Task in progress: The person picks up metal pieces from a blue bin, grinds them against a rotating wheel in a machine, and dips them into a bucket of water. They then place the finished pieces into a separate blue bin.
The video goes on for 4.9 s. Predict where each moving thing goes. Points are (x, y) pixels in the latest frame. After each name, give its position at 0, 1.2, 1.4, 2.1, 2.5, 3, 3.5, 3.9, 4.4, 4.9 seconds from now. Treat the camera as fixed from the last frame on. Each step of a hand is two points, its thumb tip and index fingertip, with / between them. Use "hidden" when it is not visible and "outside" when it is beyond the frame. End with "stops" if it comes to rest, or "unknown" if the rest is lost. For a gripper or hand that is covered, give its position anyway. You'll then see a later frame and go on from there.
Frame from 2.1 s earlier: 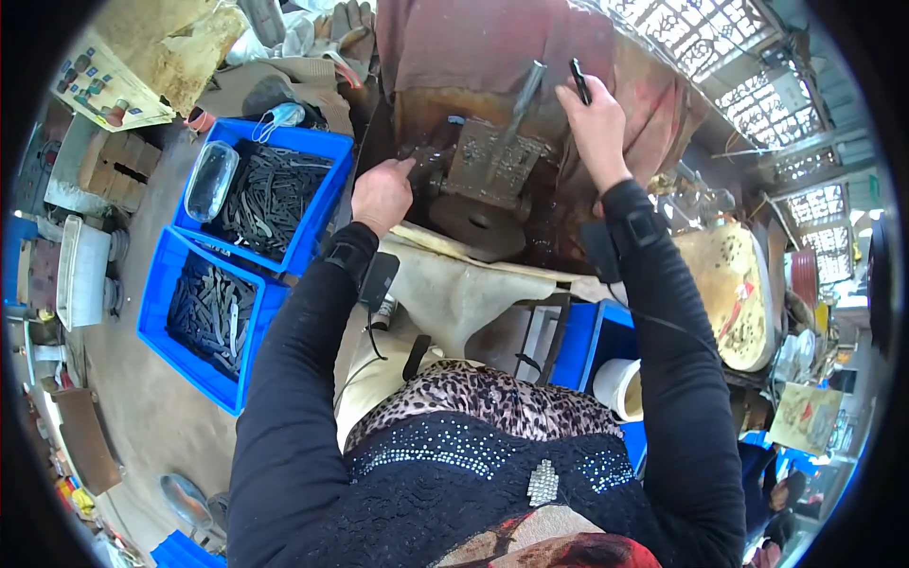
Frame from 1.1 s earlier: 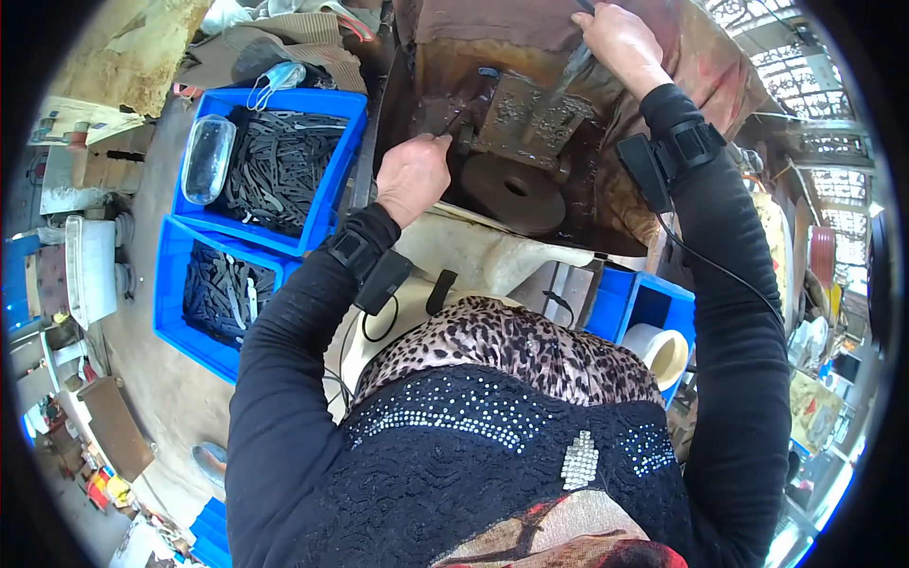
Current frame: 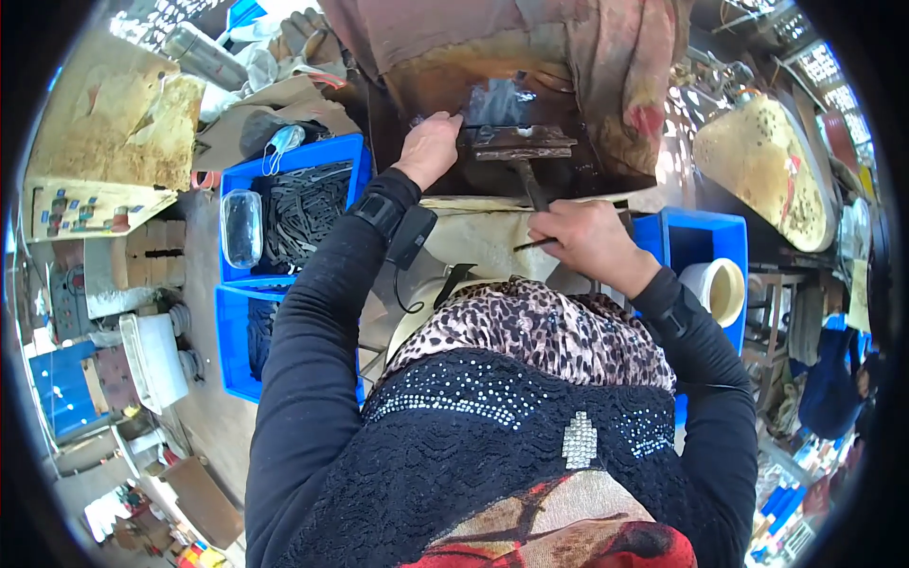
hinged metal grinding jig with lever handle: (521, 152) (545, 167) (545, 167) (529, 162) (524, 160) (514, 118) (527, 96) (514, 100) (530, 114) (530, 114)
bunch of dark metal blades: (537, 243) (562, 118) (579, 127) (538, 264) (523, 271) (579, 69) outside outside (609, 174) (612, 179)
flat dark metal blade: (511, 129) (544, 130) hidden hidden hidden hidden hidden hidden hidden hidden
left hand: (451, 133)/(456, 126) (521, 153)/(515, 149) (485, 150)/(499, 131) (468, 142)/(492, 132) (458, 145)/(481, 133) (363, 171)/(366, 151) (320, 239)/(320, 228) (308, 240)/(308, 232) (349, 198)/(352, 189) (371, 218)/(375, 201)
right hand: (547, 242)/(547, 232) (549, 114)/(542, 111) (570, 131)/(560, 127) (528, 282)/(524, 254) (536, 277)/(530, 259) (560, 79)/(559, 66) outside outside (600, 170)/(605, 161) (604, 174)/(609, 167)

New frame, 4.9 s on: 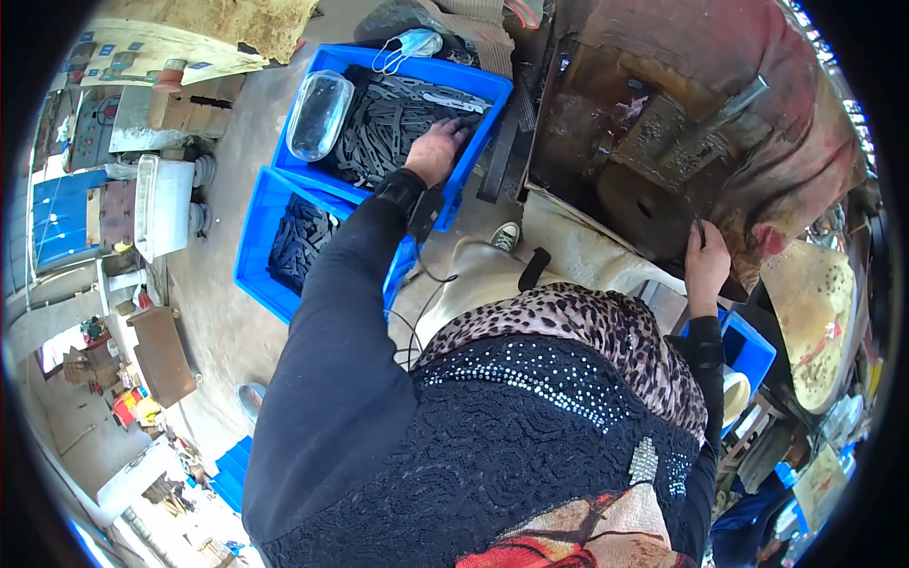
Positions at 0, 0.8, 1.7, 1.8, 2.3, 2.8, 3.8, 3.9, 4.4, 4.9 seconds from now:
bunch of dark metal blades: (700, 233) (702, 234) (713, 243) (713, 242) (715, 243) (719, 241) (715, 235) (715, 234) hidden hidden
left hand: (457, 146)/(468, 132) (458, 141)/(462, 112) (405, 165)/(400, 145) (410, 169)/(404, 144) (459, 181)/(470, 147) (414, 148)/(411, 129) (457, 145)/(459, 136) (438, 144)/(438, 137) (413, 174)/(411, 173) (371, 147)/(375, 135)
right hand: (696, 226)/(701, 221) (698, 227)/(702, 223) (707, 237)/(710, 232) (708, 237)/(710, 233) (710, 236)/(711, 234) (712, 237)/(713, 236) (710, 230)/(713, 228) (709, 228)/(712, 227) (688, 219)/(691, 221) (676, 213)/(679, 210)

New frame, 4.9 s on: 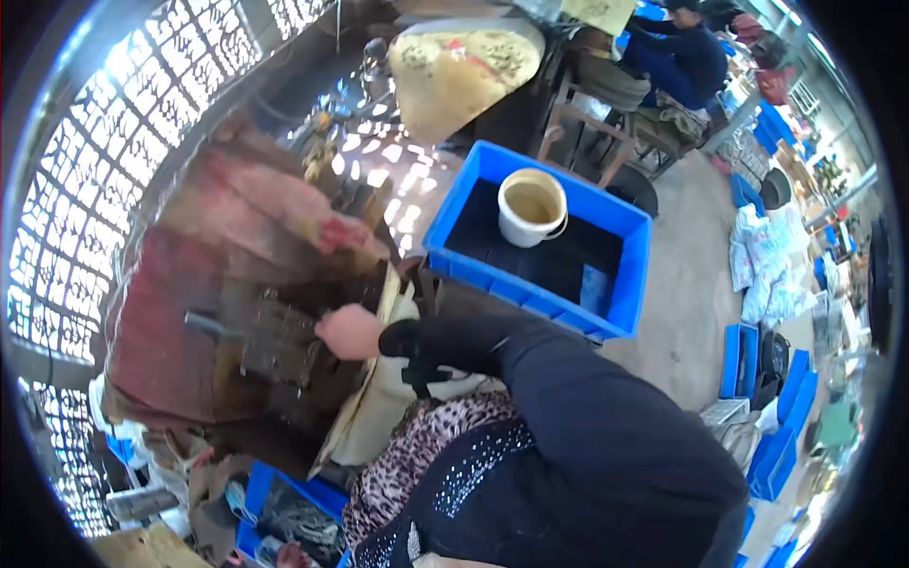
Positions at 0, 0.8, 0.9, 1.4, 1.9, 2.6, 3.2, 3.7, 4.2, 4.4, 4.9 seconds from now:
hinged metal grinding jig with lever handle: (273, 341) (273, 341) (273, 341) (273, 341) (273, 341) (273, 341) (273, 341) (273, 341) (260, 361) stops
bunch of dark metal blades: hidden (264, 328) (265, 331) (282, 312) (281, 322) (280, 335) (274, 319) (220, 316) (172, 311) stops
flat dark metal blade: hidden (286, 373) (289, 373) (278, 399) hidden hidden hidden hidden hidden hidden (288, 394)
left hand: (316, 563)/(307, 559) (297, 388)/(308, 392) (301, 388)/(310, 385) (283, 412)/(276, 402) (300, 415)/(290, 407) (292, 401)/(284, 394) (297, 416)/(289, 410) (308, 412)/(305, 405) (306, 417)/(304, 412) stops
right hand: (328, 350)/(326, 344) (264, 348)/(272, 350) (262, 353)/(269, 347) (296, 334)/(299, 324) (313, 342)/(313, 336) (307, 343)/(309, 334) (297, 344)/(300, 334) (184, 291)/(186, 278) (177, 330)/(183, 306) stops

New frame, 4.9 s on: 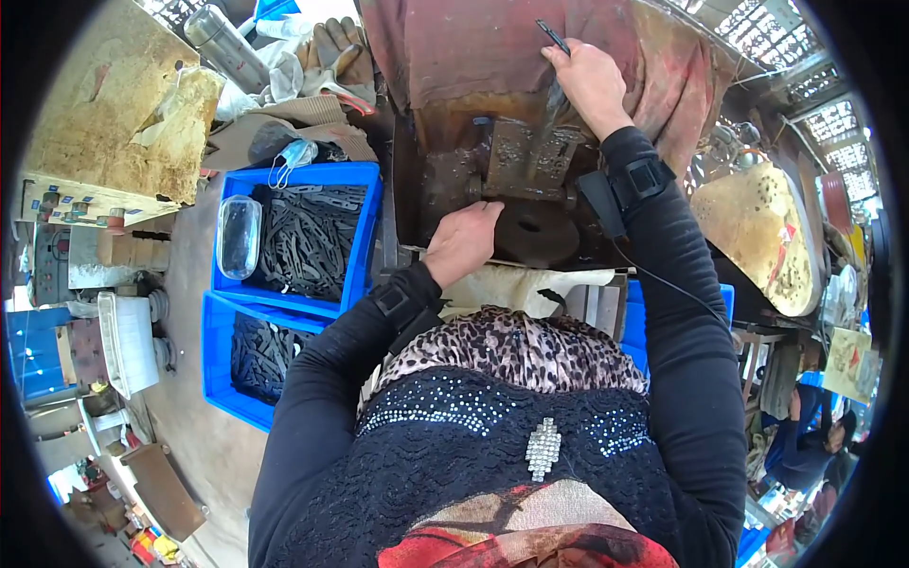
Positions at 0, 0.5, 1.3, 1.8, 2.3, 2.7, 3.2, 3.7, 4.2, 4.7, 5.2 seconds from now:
hinged metal grinding jig with lever handle: (535, 155) (534, 158) (535, 157) (534, 156) (535, 156) (535, 156) (534, 155) (539, 195) (538, 215) (529, 215) (529, 215)
bunch of dark metal blades: (554, 38) (548, 38) (544, 35) (547, 35) (545, 33) (544, 31) (553, 30) (577, 211) (519, 313) (566, 220) (564, 207)
flat dark metal blade: (508, 196) (515, 198) (509, 199) (509, 197) (507, 197) (509, 195) (506, 194) (486, 122) (487, 138) (488, 150) (489, 161)
left hand: (485, 228)/(496, 214) (481, 232)/(503, 218) (479, 227)/(494, 221) (482, 226)/(495, 221) (481, 227)/(493, 222) (481, 224)/(493, 220) (483, 221)/(492, 218) (464, 155)/(477, 149) (461, 177)/(462, 176) (462, 180)/(459, 181) (463, 182)/(455, 187)

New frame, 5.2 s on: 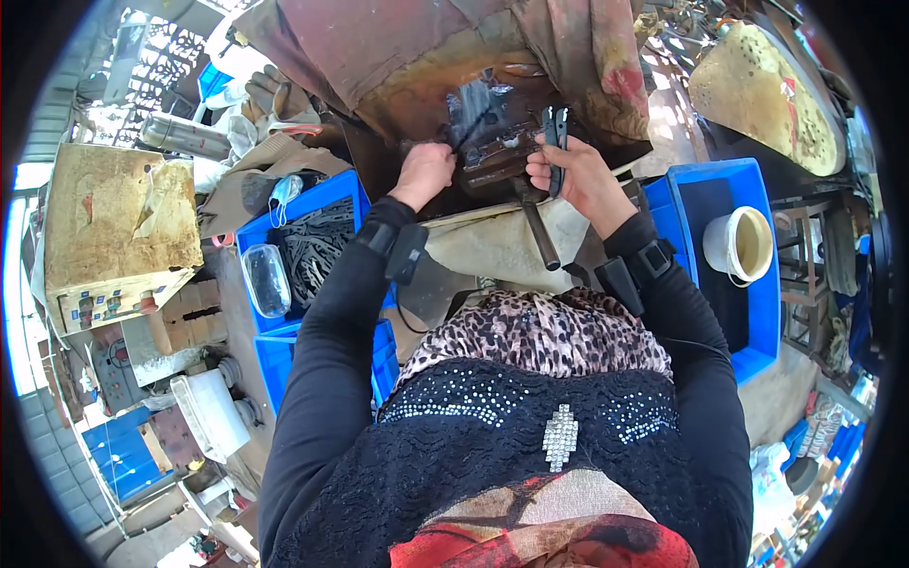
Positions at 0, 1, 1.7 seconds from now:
bunch of dark metal blades: (555, 146) (552, 144) (541, 257)
flat dark metal blade: (497, 145) (538, 137) hidden
flat dark metal blade: (470, 131) (452, 119) (484, 135)
left hand: (453, 160)/(448, 167) (436, 150)/(444, 125) (449, 150)/(469, 137)
right hand: (546, 145)/(538, 141) (546, 160)/(541, 159) (538, 272)/(530, 250)

